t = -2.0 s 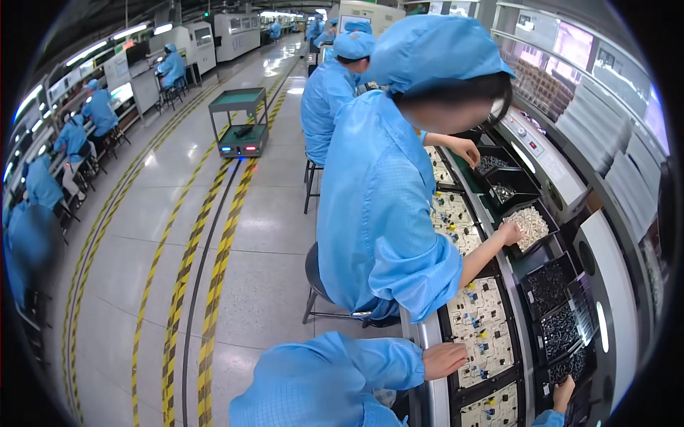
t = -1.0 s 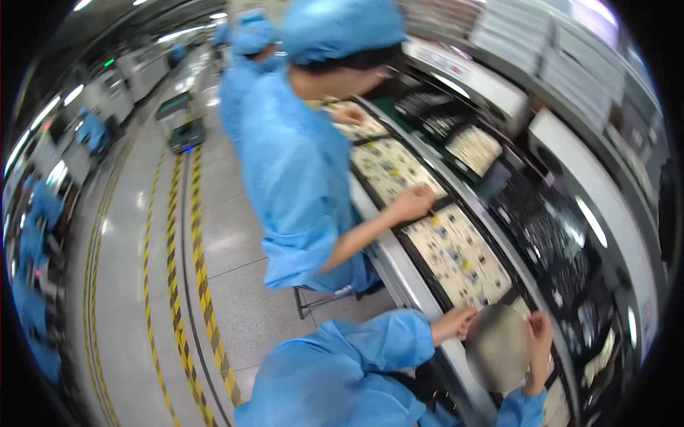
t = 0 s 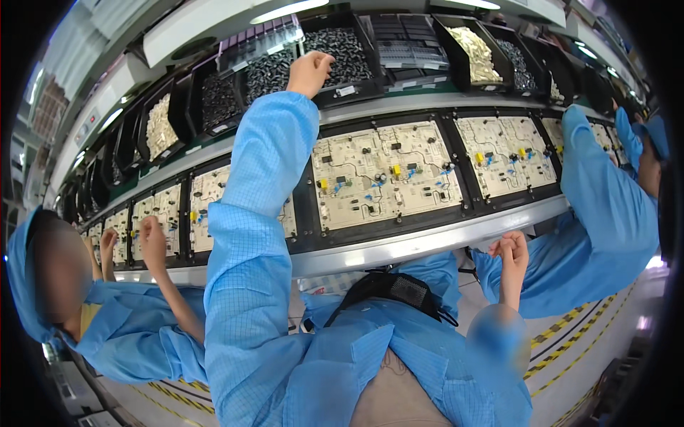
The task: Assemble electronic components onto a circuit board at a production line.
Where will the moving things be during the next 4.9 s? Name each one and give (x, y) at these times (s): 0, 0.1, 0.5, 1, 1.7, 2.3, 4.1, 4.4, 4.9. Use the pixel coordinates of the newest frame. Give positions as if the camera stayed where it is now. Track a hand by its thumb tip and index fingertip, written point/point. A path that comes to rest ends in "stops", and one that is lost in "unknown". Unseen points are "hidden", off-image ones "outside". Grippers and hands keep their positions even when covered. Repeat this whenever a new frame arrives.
left hand: (325, 57)/(325, 61) (314, 54)/(318, 59) (258, 75)/(258, 74) (266, 78)/(266, 73) (276, 94)/(275, 87) (296, 84)/(294, 76) (287, 218)/(272, 211) (289, 219)/(271, 209) (293, 223)/(277, 213)
right hand: (504, 239)/(503, 236) (502, 242)/(501, 238) (456, 260)/(449, 263) (401, 254)/(400, 259) (410, 251)/(406, 252) (412, 249)/(408, 249) (143, 159)/(143, 164) (131, 188)/(135, 188) (135, 220)/(133, 213)

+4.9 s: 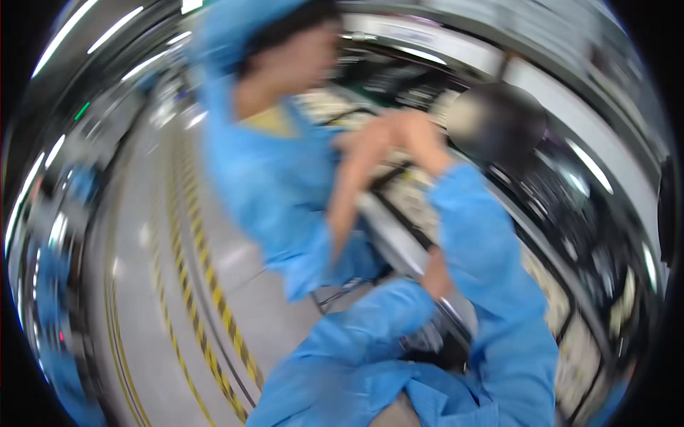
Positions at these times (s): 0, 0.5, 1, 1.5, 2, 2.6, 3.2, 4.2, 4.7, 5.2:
small black capacitor: hidden hidden hidden hidden (544, 295) (549, 299) (555, 310) hidden hidden hidden
small black capacitor: hidden hidden hidden hidden hidden hidden hidden (523, 238) (501, 267) (490, 280)
left hand: (469, 272)/(470, 255) (475, 276)/(479, 270) (475, 282)/(479, 278) (546, 213)/(549, 210) (559, 197)/(561, 190) (561, 196)/(562, 195) (566, 189)/(565, 188) (523, 240)/(527, 233) (497, 269)/(502, 260) (488, 283)/(493, 275)
right hand: (401, 128)/(402, 123) (550, 187)/(552, 185) (563, 202)/(565, 199) (569, 279)/(571, 275) (543, 299)/(542, 291) (546, 303)/(548, 296) (553, 318)/(557, 309) (575, 221)/(574, 216) (538, 184)/(536, 177) (538, 186)/(537, 184)

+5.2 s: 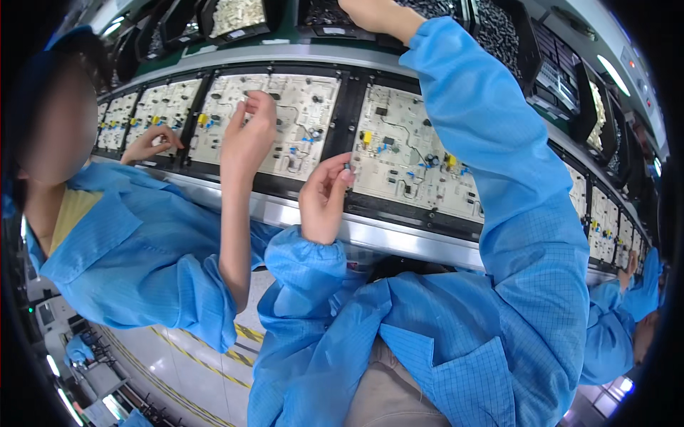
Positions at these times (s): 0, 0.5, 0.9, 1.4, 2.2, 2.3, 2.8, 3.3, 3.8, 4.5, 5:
small black capacitor: (347, 167) (405, 174) (411, 172) (412, 181) (419, 214) (420, 215) (419, 216) (422, 217) (419, 217) (432, 219) (442, 221)
small black capacitor: hidden (456, 111) (469, 130) hidden hidden hidden hidden hidden hidden hidden hidden
small black capacitor: hidden hidden hidden hidden hidden hidden (511, 52) (568, 115) (566, 216) (563, 212) (576, 192)
left hand: (347, 172)/(349, 157) (403, 182)/(406, 165) (407, 179)/(409, 163) (408, 190)/(411, 174) (411, 217)/(418, 205) (413, 216)/(419, 204) (412, 217)/(418, 206) (415, 219)/(421, 209) (414, 220)/(420, 206) (425, 223)/(432, 213) (434, 222)/(441, 212)
right hand: (353, 10)/(353, 9) (465, 118)/(460, 109) (473, 131)/(469, 122) (449, 14)/(452, 5) (504, 56)/(504, 46) (507, 59)/(506, 51) (512, 53)/(517, 49) (572, 124)/(574, 115) (566, 219)/(569, 215) (563, 217)/(566, 211) (578, 197)/(581, 189)

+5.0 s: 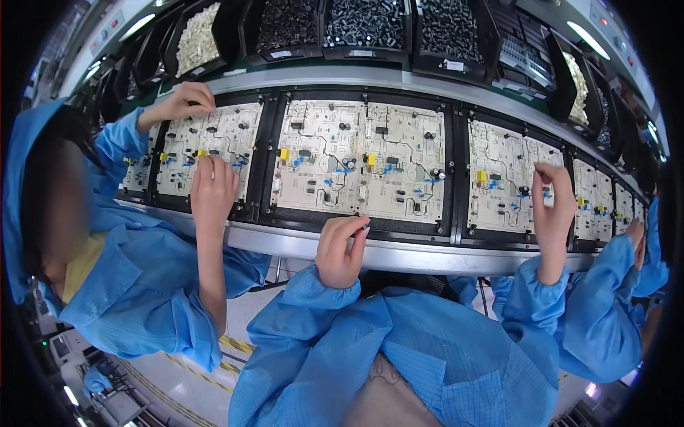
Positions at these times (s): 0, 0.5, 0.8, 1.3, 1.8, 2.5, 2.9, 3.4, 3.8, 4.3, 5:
small black capacitor: (366, 226) (369, 232) (378, 239) hidden hidden (234, 164) (226, 172) hidden hidden hidden hidden
small black capacitor: hidden hidden hidden (392, 41) (528, 185) (550, 208) (550, 211) (533, 216) (531, 231) (517, 223) (508, 219)
left hand: (360, 228)/(361, 218) (362, 232)/(363, 223) (371, 240)/(371, 231) (380, 241)/(383, 235) (383, 245)/(385, 239) (236, 173)/(229, 152) (230, 179)/(223, 163) (300, 136)/(287, 114) (350, 9)/outside (311, 30)/(305, 24) (321, 16)/(319, 11)
right hand: (541, 174)/(541, 165) (411, 30)/(408, 18) (359, 42)/(361, 38) (400, 45)/(402, 40) (527, 187)/(528, 177) (547, 213)/(550, 203) (549, 215)/(551, 207) (533, 220)/(537, 210) (530, 237)/(535, 228) (517, 229)/(521, 219) (509, 228)/(514, 218)

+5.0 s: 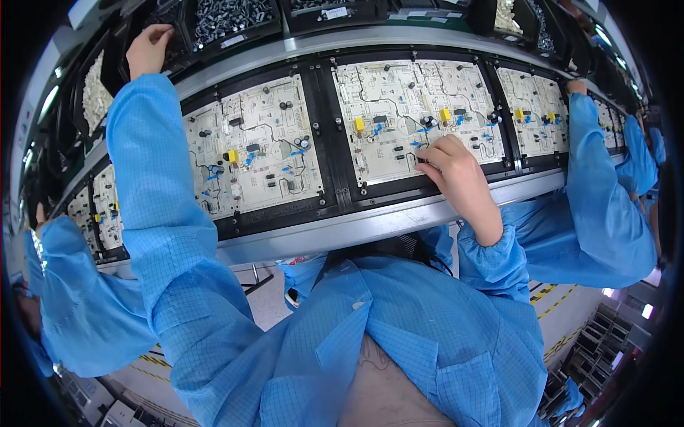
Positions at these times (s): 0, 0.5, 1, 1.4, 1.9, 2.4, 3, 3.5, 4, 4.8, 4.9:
small black capacitor: hidden hidden (232, 105) (287, 152) (343, 127) (341, 122) (343, 122) (339, 123) hidden hidden hidden
small black capacitor: hidden hidden hidden hidden hidden (495, 116) (493, 147) stops
left hand: (169, 32)/(168, 27) (200, 80)/(197, 64) (231, 113)/(234, 97) (285, 159)/(287, 142) (340, 137)/(338, 123) (342, 130)/(337, 123) (340, 128)/(337, 117) (331, 125)/(335, 108) (189, 37)/(183, 34) (194, 33)/(190, 30) (194, 32)/(189, 30)
right hand: (424, 168)/(425, 156) (428, 164)/(423, 152) (427, 154)/(430, 152) (273, 10)/(268, 9) (271, 12)/(274, 6) (501, 118)/(496, 110) (498, 153)/(495, 141) (497, 156)/(496, 143) (492, 156)/(491, 145) unknown

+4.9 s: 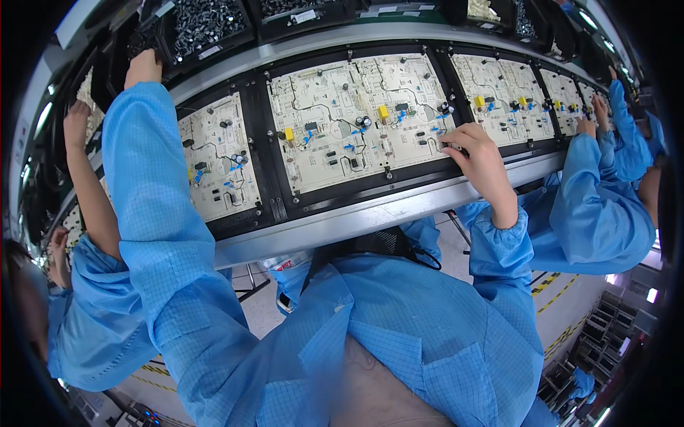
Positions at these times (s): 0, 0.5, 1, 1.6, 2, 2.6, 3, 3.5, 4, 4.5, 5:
small black capacitor: hidden hidden (160, 50) (310, 102) (359, 109) (370, 111) (369, 111) (369, 111) hidden hidden hidden
small black capacitor: hidden hidden hidden hidden hidden hidden hidden hidden (360, 10) (346, 48) (336, 88)
left hand: (157, 59)/(154, 57) (163, 65)/(162, 62) (160, 57)/(160, 48) (309, 110)/(311, 95) (358, 114)/(360, 104) (363, 115)/(366, 109) (364, 117)/(364, 113) (364, 113)/(362, 108) (365, 114)/(363, 107) outside outside
right hand: (450, 151)/(447, 139) (448, 149)/(448, 140) (447, 148)/(445, 141) (374, 30)/(373, 26) outside outside outside outside (366, 11)/(368, 4) (352, 49)/(346, 45) (344, 85)/(336, 84)

